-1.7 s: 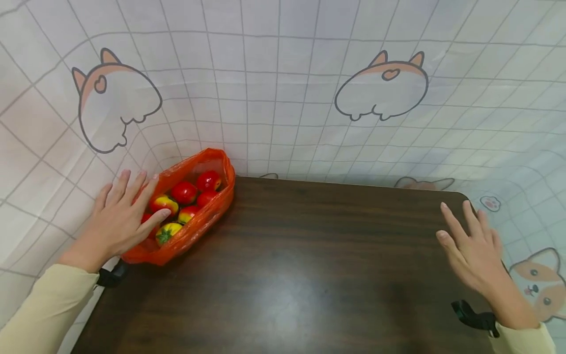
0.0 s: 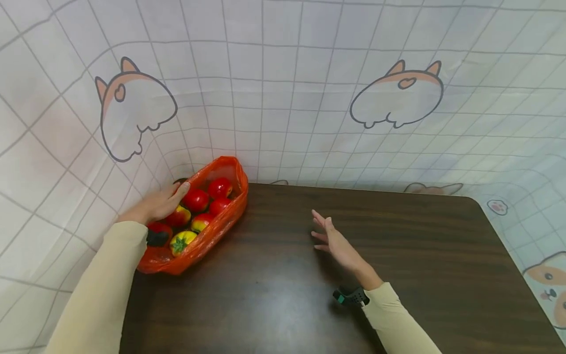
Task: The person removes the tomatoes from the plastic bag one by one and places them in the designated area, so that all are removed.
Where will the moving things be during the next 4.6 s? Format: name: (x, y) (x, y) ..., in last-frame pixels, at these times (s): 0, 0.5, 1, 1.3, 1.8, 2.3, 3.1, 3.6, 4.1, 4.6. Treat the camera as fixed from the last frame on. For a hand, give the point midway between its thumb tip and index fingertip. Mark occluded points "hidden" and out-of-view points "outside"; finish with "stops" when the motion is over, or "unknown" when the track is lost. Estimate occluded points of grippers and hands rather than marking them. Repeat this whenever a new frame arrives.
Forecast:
orange plastic bag: (195, 216) (202, 220) (206, 221) (207, 221) (207, 220) (211, 223) (232, 228) (251, 230) (272, 234) (294, 242)
red and yellow tomato: (202, 222) (220, 224) (227, 224) (226, 224) (227, 224) (229, 227) (247, 233) (266, 236) (289, 242) (312, 248)
yellow and red tomato with green stem: (183, 242) (203, 247) (214, 247) (214, 248) (215, 248) (218, 250) (237, 258) (258, 261) (280, 267) (304, 274)
red and yellow tomato: (179, 215) (196, 225) (202, 228) (202, 228) (202, 229) (205, 231) (223, 239) (242, 242) (264, 247) (285, 255)
left hand: (189, 183) (195, 191) (189, 189) (180, 183) (191, 182) (194, 187) (206, 195) (223, 198) (247, 206) (270, 214)
right hand: (317, 212) (279, 207) (262, 198) (267, 192) (264, 192) (262, 195) (276, 200) (294, 203) (316, 208) (338, 213)

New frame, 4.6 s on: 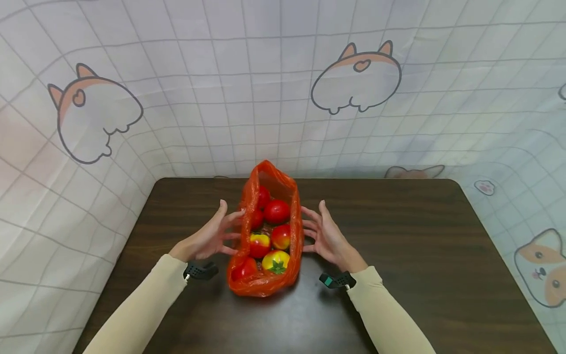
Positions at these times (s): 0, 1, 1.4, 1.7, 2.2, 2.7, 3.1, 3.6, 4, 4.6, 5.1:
orange plastic bag: (266, 232) (298, 252) (298, 251) (298, 253) stops
red and yellow tomato: (281, 237) (313, 255) (312, 255) (312, 254) (312, 254) (312, 254) (314, 253) (313, 254) (313, 254) (313, 252) (320, 245)
yellow and red tomato with green stem: (276, 263) (309, 285) stops
red and yellow tomato: (259, 245) (289, 263) stops
left hand: (240, 205) (267, 224) (265, 227) stops
right hand: (308, 202) (344, 218) (338, 218) (315, 232) (318, 241) (321, 246) (319, 247) (315, 249) (313, 249) (314, 248) (323, 241)

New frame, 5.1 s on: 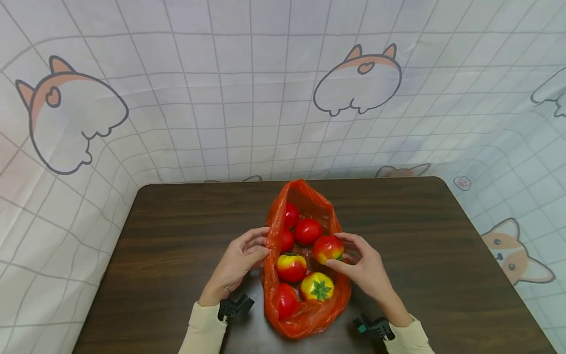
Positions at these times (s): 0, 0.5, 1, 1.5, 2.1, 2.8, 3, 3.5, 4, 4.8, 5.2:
red and yellow tomato: (328, 250) (343, 240) (360, 232) (367, 232) (366, 239) (365, 241) (364, 242) (358, 243) stops
right hand: (329, 245) (345, 234) (361, 228) (367, 229) (366, 235) (363, 238) (361, 239) (357, 237) (362, 234) (347, 241) (330, 255)

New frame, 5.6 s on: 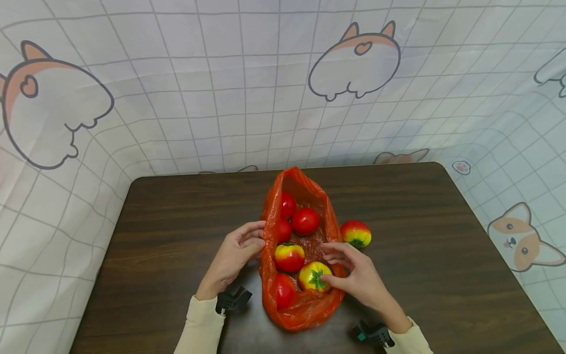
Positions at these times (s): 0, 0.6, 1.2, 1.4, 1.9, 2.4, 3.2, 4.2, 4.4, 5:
yellow and red tomato with green stem: (315, 277) (314, 277) (314, 279) (314, 278) (319, 272) (327, 266) (351, 250) (384, 238) (387, 236) (395, 234)
right hand: (319, 258) (314, 269) (311, 273) (311, 273) (316, 268) (325, 261) (349, 247) (381, 235) (385, 233) (391, 232)

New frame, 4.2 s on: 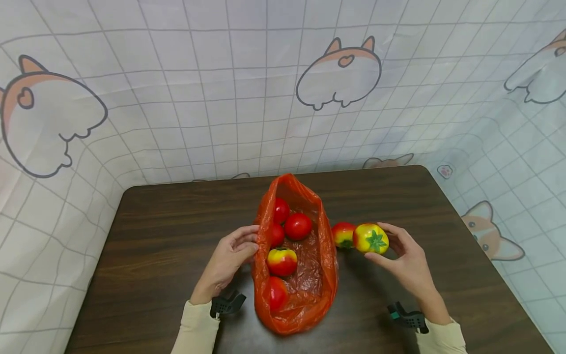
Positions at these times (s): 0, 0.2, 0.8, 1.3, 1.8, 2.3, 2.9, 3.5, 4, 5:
yellow and red tomato with green stem: (371, 239) (374, 236) (381, 233) (379, 236) (376, 237) stops
right hand: (368, 236) (372, 235) (379, 233) (377, 233) (374, 235) (374, 234) (386, 231) (385, 227) (360, 231) (334, 232)

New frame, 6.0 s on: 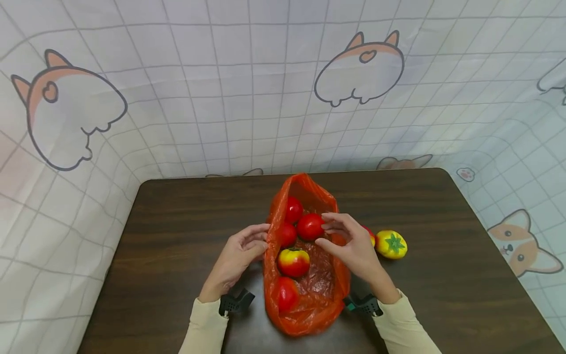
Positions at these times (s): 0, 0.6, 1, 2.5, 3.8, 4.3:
red and yellow tomato: (294, 262) (294, 262) (294, 262) (294, 256) (316, 244) (329, 243)
right hand: (318, 228) (299, 238) (297, 244) (293, 254) (316, 245) (328, 243)

